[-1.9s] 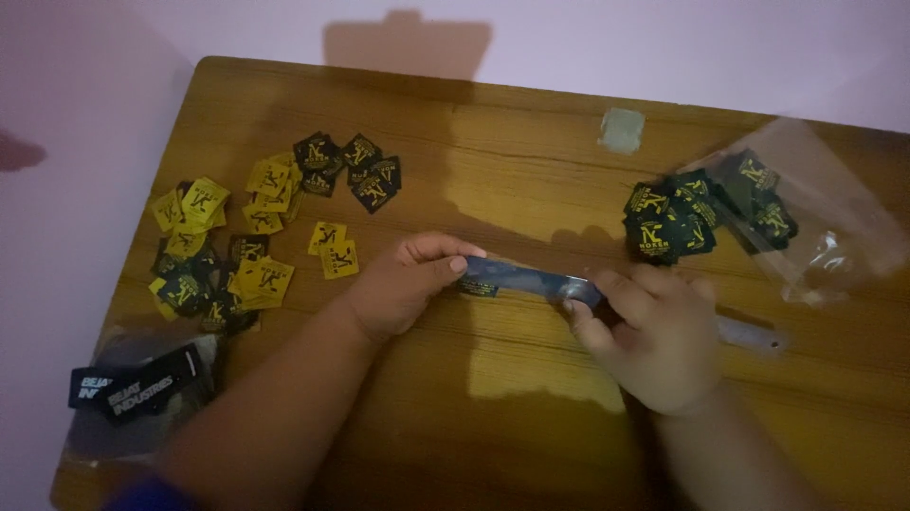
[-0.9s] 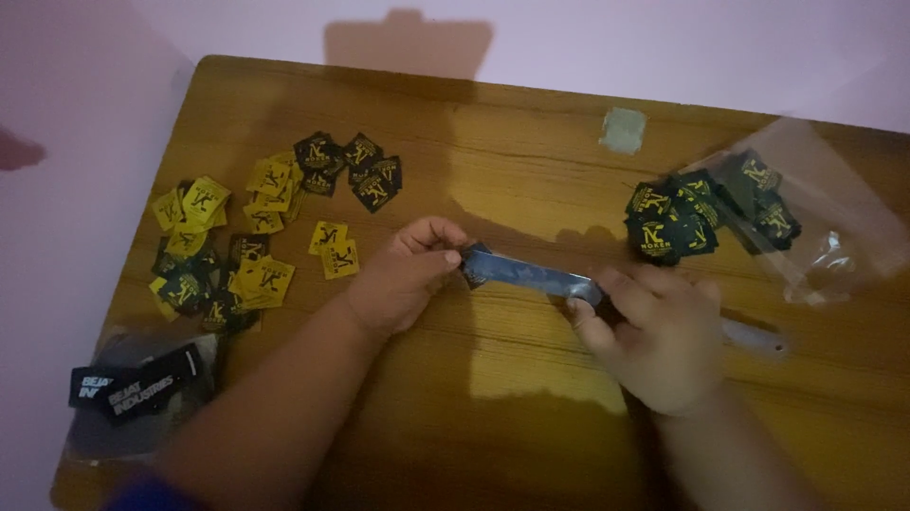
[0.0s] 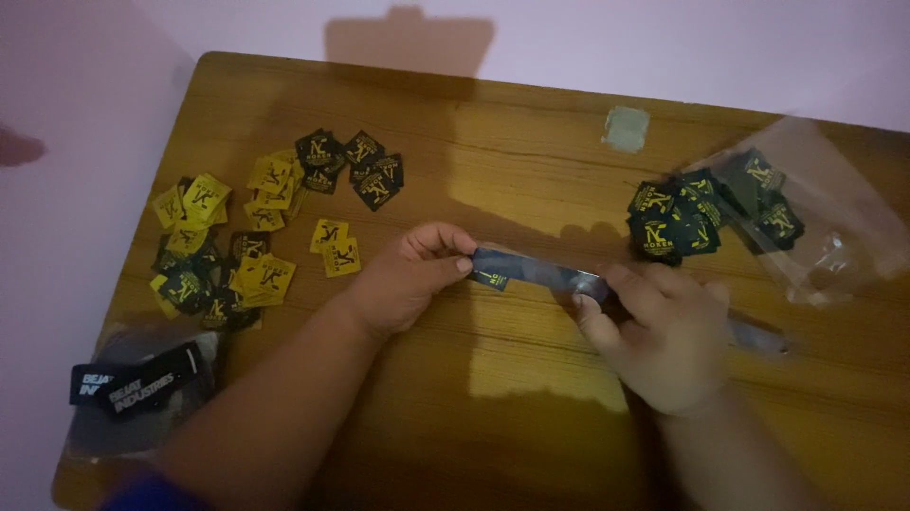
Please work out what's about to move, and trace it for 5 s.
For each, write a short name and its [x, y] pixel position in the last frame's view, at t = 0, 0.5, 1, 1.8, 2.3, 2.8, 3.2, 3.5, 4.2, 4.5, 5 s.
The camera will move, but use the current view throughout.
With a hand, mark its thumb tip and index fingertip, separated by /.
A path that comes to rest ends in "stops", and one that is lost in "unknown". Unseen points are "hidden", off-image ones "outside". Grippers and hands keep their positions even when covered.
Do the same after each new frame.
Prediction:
black label with yellow logo: [491, 273] [488, 271] [488, 269] [485, 275] [485, 275] [472, 269] [494, 282] [509, 309] [495, 298] [482, 282] [454, 245]
left hand: [478, 266]/[478, 249] [473, 266]/[475, 248] [471, 265]/[478, 242] [474, 274]/[484, 247] [474, 275]/[482, 247] [464, 263]/[468, 240] [473, 269]/[478, 251] [483, 281]/[478, 240] [488, 310]/[511, 289] [483, 293]/[479, 275] [460, 256]/[477, 231]
right hand: [575, 296]/[597, 263] [577, 296]/[596, 262] [574, 300]/[594, 266] [579, 303]/[594, 269] [580, 307]/[591, 276] [576, 309]/[590, 275] [583, 304]/[598, 266] [578, 303]/[602, 264] [585, 290]/[615, 262] [579, 292]/[607, 260] [570, 305]/[594, 272]

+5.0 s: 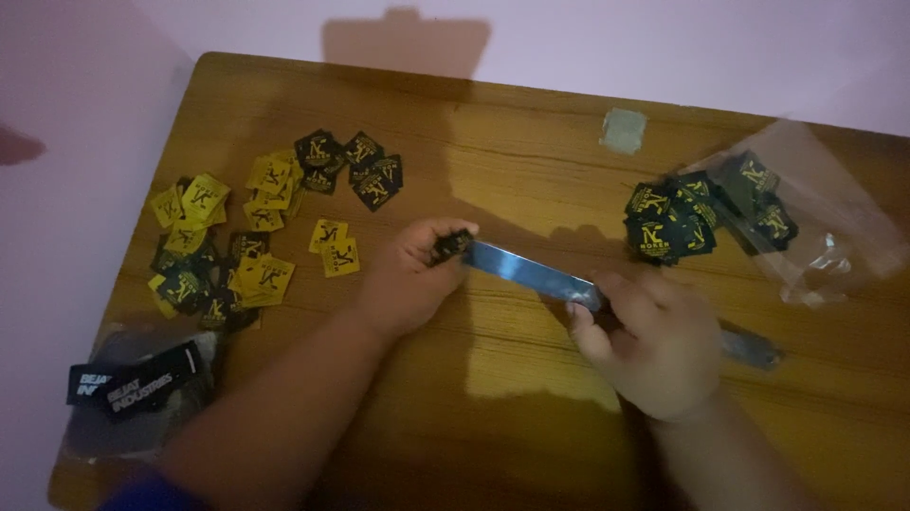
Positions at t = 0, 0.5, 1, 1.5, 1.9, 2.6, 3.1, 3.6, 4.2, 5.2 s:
steel ruler: [620, 302] [626, 302] [626, 304] [624, 306] [623, 308] [622, 309] [623, 309] [617, 334] [646, 351] [646, 351]
black label with yellow logo: [454, 246] [483, 269] [485, 272] [484, 273] [484, 274] [484, 276] [485, 277] [464, 255] [523, 335] [527, 328]
left hand: [459, 257]/[476, 232] [464, 255]/[489, 246] [468, 254]/[489, 243] [466, 256]/[490, 246] [468, 259]/[493, 244] [467, 262]/[490, 250] [468, 263]/[488, 247] [460, 252]/[470, 248] [523, 336]/[528, 336] [517, 321]/[507, 331]
right hand: [568, 305]/[592, 273] [578, 302]/[598, 269] [577, 302]/[603, 271] [576, 308]/[600, 270] [570, 307]/[595, 279] [568, 307]/[596, 274] [573, 307]/[594, 279] [556, 328]/[563, 294] [531, 350]/[531, 344] [536, 347]/[545, 321]

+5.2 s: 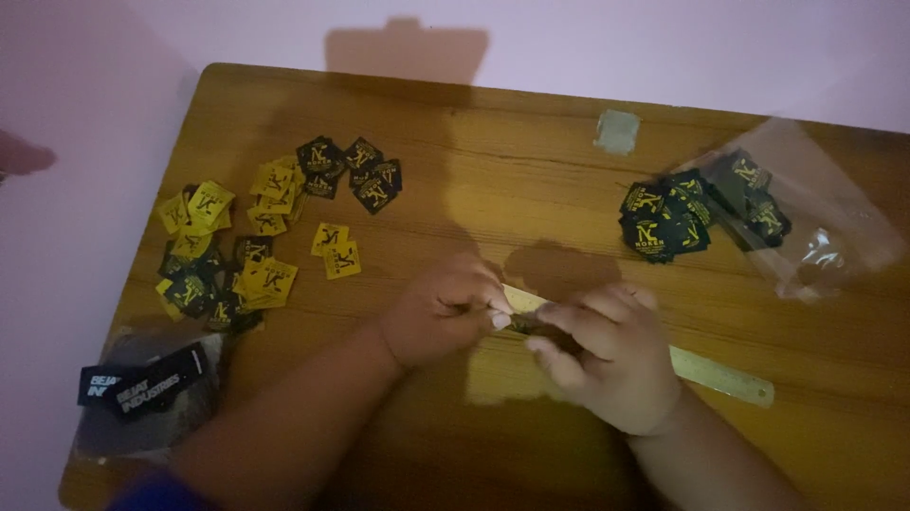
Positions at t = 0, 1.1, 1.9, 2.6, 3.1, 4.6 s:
left hand: [511, 316]/[502, 327] [512, 320]/[505, 327] [514, 326]/[510, 332] [515, 331]/[516, 334] [509, 319]/[505, 321] [519, 334]/[512, 335]
right hand: [531, 343]/[540, 316] [524, 347]/[537, 317] [540, 333]/[540, 327] [527, 337]/[528, 335] [538, 333]/[539, 325] [536, 333]/[539, 328]

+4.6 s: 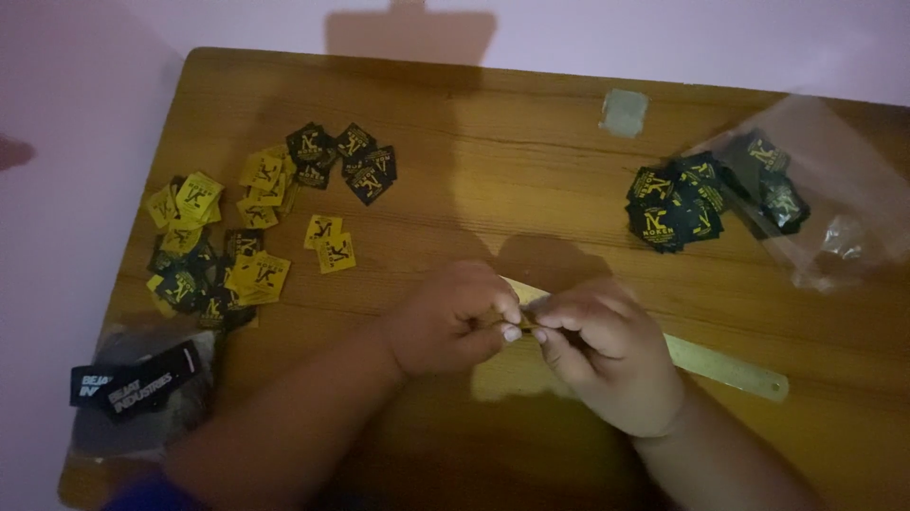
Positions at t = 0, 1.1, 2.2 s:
right hand: [537, 330]/[540, 325] [531, 337]/[543, 331] [516, 353]/[547, 367]

